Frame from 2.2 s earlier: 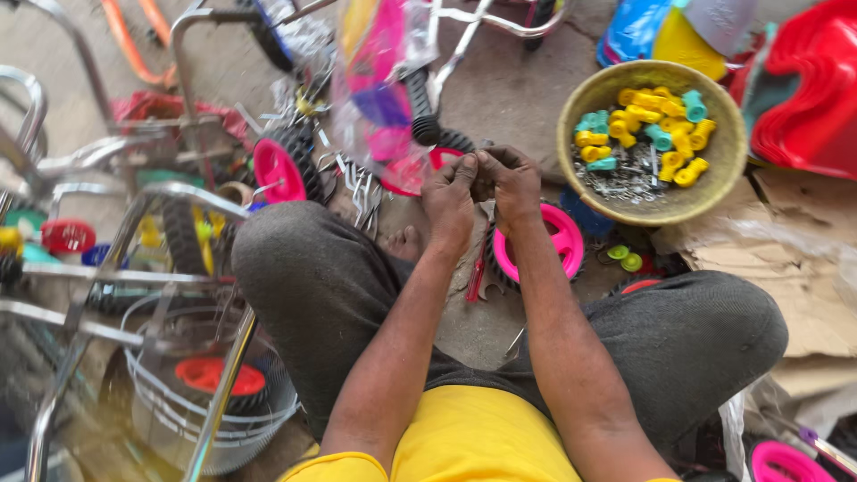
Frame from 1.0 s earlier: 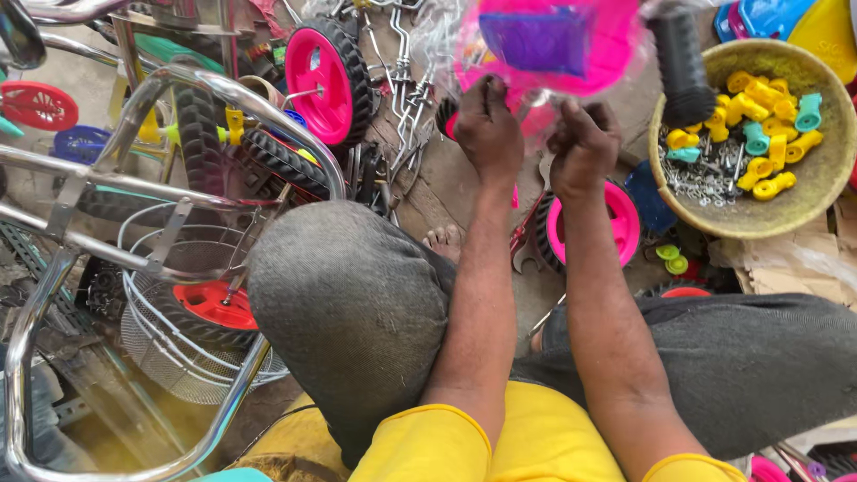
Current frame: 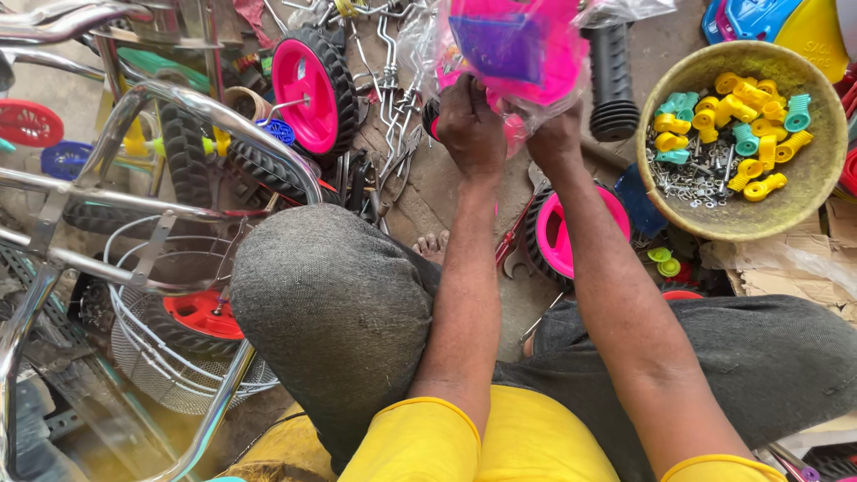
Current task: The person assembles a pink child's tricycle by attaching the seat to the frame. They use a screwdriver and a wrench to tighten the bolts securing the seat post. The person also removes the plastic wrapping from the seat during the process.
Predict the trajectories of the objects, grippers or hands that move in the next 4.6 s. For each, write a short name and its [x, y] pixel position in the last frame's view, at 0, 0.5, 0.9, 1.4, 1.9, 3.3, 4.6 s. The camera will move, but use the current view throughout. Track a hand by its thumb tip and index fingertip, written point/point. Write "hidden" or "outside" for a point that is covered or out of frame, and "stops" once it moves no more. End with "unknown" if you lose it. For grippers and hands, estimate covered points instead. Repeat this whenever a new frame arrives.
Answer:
pink and chrome tricycle with plastic-wrapped front shield: [525, 56] [540, 47] [557, 51] [570, 56] [570, 45] [572, 60] [538, 72]
left hand: [477, 80]/[474, 75] [460, 82]/[472, 77] [502, 87]/[507, 92] [495, 96]/[504, 97] [434, 67]/[433, 68] [495, 114]/[499, 109] [385, 125]/[380, 122]
right hand: [512, 107]/[519, 91] [547, 92]/[559, 79] [569, 107]/[563, 103] [543, 106]/[542, 93] [549, 113]/[554, 119] [559, 119]/[563, 117] [555, 136]/[566, 119]

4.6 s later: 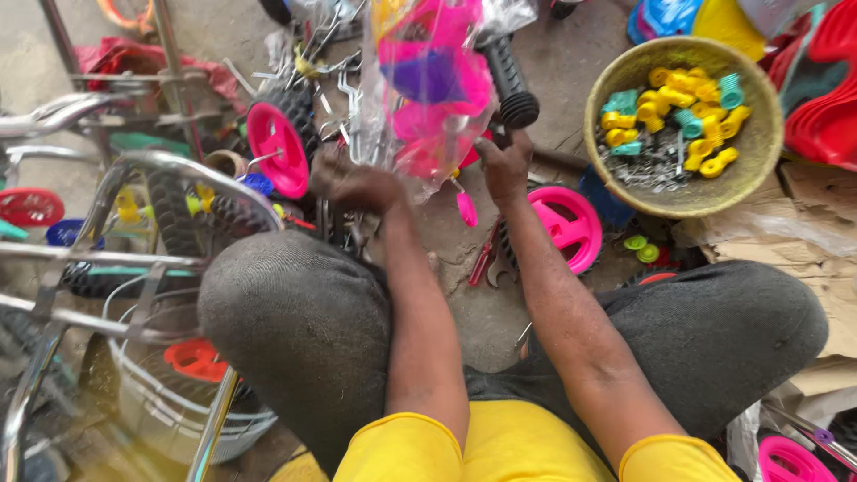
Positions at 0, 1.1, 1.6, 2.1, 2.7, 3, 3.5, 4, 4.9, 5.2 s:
pink and chrome tricycle with plastic-wrapped front shield: [449, 87] [465, 68] [460, 72] [460, 68] [474, 63] [436, 82] [438, 91] [465, 100] [476, 75] [499, 45]
left hand: [325, 151]/[323, 152] [423, 114]/[417, 112] [426, 122]/[421, 122] [422, 116]/[419, 118] [438, 115]/[437, 114] [413, 113]/[411, 111] [461, 122]/[414, 108] [464, 115]/[429, 106] [469, 107]/[452, 96] [474, 79]/[453, 63]
right hand: [480, 138]/[487, 123] [479, 144]/[469, 133] [470, 138]/[464, 131] [475, 138]/[468, 122] [484, 134]/[482, 126] [473, 154]/[469, 149] [455, 126]/[447, 109] [474, 127]/[473, 107] [472, 116]/[472, 104] [495, 83]/[481, 77]

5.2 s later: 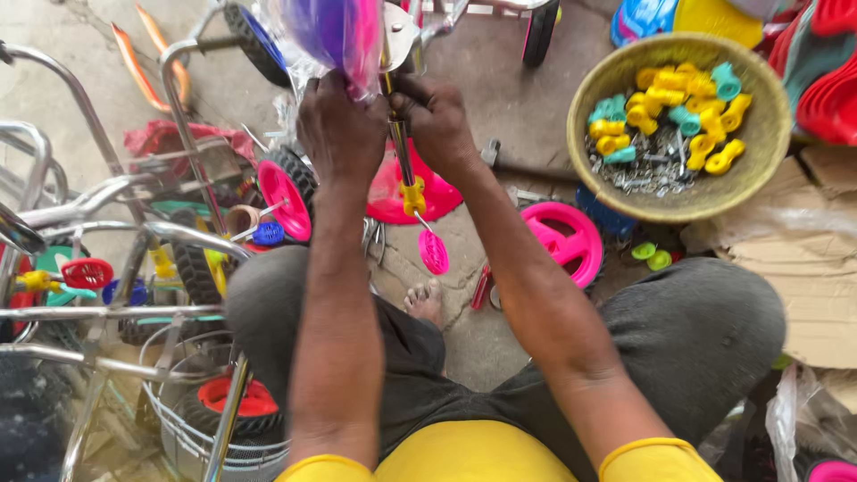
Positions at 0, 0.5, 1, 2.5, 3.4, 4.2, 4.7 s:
pink and chrome tricycle with plastic-wrapped front shield: [388, 67] [396, 28] [392, 16] [389, 25] [394, 22] [390, 40] [386, 51]
left hand: [374, 101]/[351, 91] [381, 37]/[344, 19] [370, 40]/[353, 39] [365, 48]/[350, 27] [380, 49]/[364, 28] [353, 47]/[356, 46] [348, 54]/[345, 34]
right hand: [395, 100]/[384, 97] [398, 36]/[379, 30] [395, 42]/[387, 39] [385, 42]/[378, 42] [388, 41]/[379, 40] [387, 43]/[379, 52] [382, 50]/[372, 47]

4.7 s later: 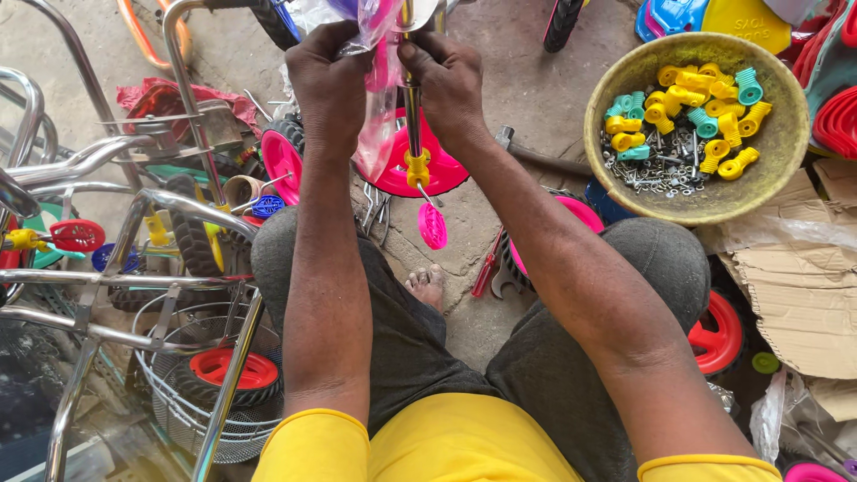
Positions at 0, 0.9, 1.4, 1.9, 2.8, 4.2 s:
pink and chrome tricycle with plastic-wrapped front shield: [408, 47] [393, 60] [393, 50] [397, 44] [392, 52] [379, 46]
left hand: [366, 46]/[365, 22] [356, 50]/[350, 46] [358, 50]/[355, 40] [360, 50]/[360, 43] [361, 54]/[358, 43] [358, 59]/[353, 62]
right hand: [404, 45]/[394, 41] [395, 48]/[390, 37] [401, 45]/[394, 33] [402, 47]/[393, 37] [401, 47]/[393, 36] [384, 59]/[388, 59]

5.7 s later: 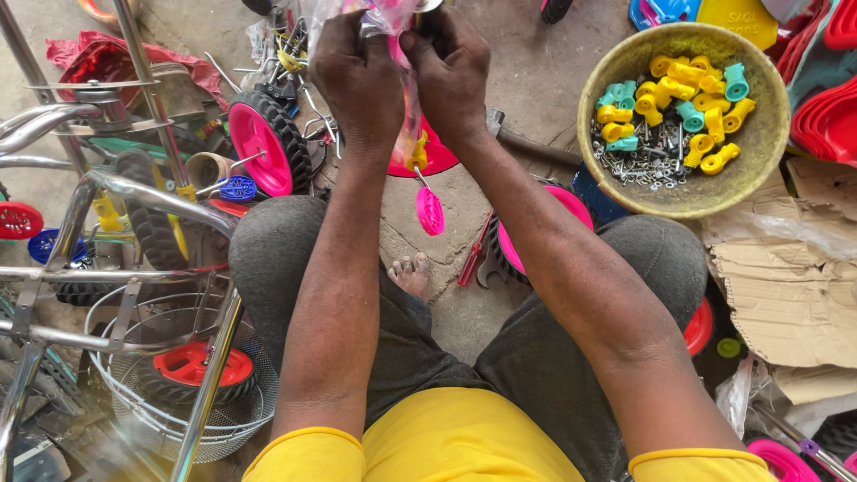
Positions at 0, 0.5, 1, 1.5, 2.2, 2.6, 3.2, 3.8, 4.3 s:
pink and chrome tricycle with plastic-wrapped front shield: [404, 33] [417, 15] [412, 6] outside outside outside outside outside outside
left hand: [369, 24]/[372, 20] [406, 64]/outside [417, 46]/outside [368, 33]/[309, 3] [396, 3]/outside [400, 3]/outside outside outside outside
right hand: [407, 34]/[409, 22] [416, 29]/[415, 21] [415, 31]/[398, 28] [417, 57]/[394, 48] outside/[431, 4] outside outside outside outside

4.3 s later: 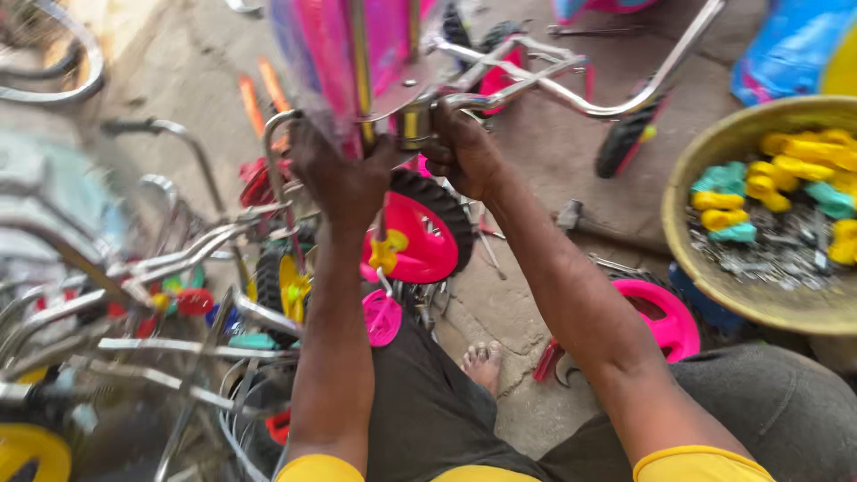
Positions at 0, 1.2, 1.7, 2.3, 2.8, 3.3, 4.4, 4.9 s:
pink and chrome tricycle with plastic-wrapped front shield: [412, 114] [389, 204] [408, 226] stops
left hand: [385, 137]/[344, 119] [364, 228]/[356, 230] [389, 249]/[381, 245] [388, 245]/[372, 233] [389, 241]/[375, 232] [353, 254]/[371, 258] [368, 242]/[372, 242] [390, 243]/[384, 247]
right hand: [440, 101]/[420, 119] [407, 198]/[415, 196] [416, 219]/[425, 211] [410, 218]/[421, 207] [409, 210]/[422, 198] [407, 210]/[426, 208] [414, 215]/[430, 210] [412, 216]/[426, 207]

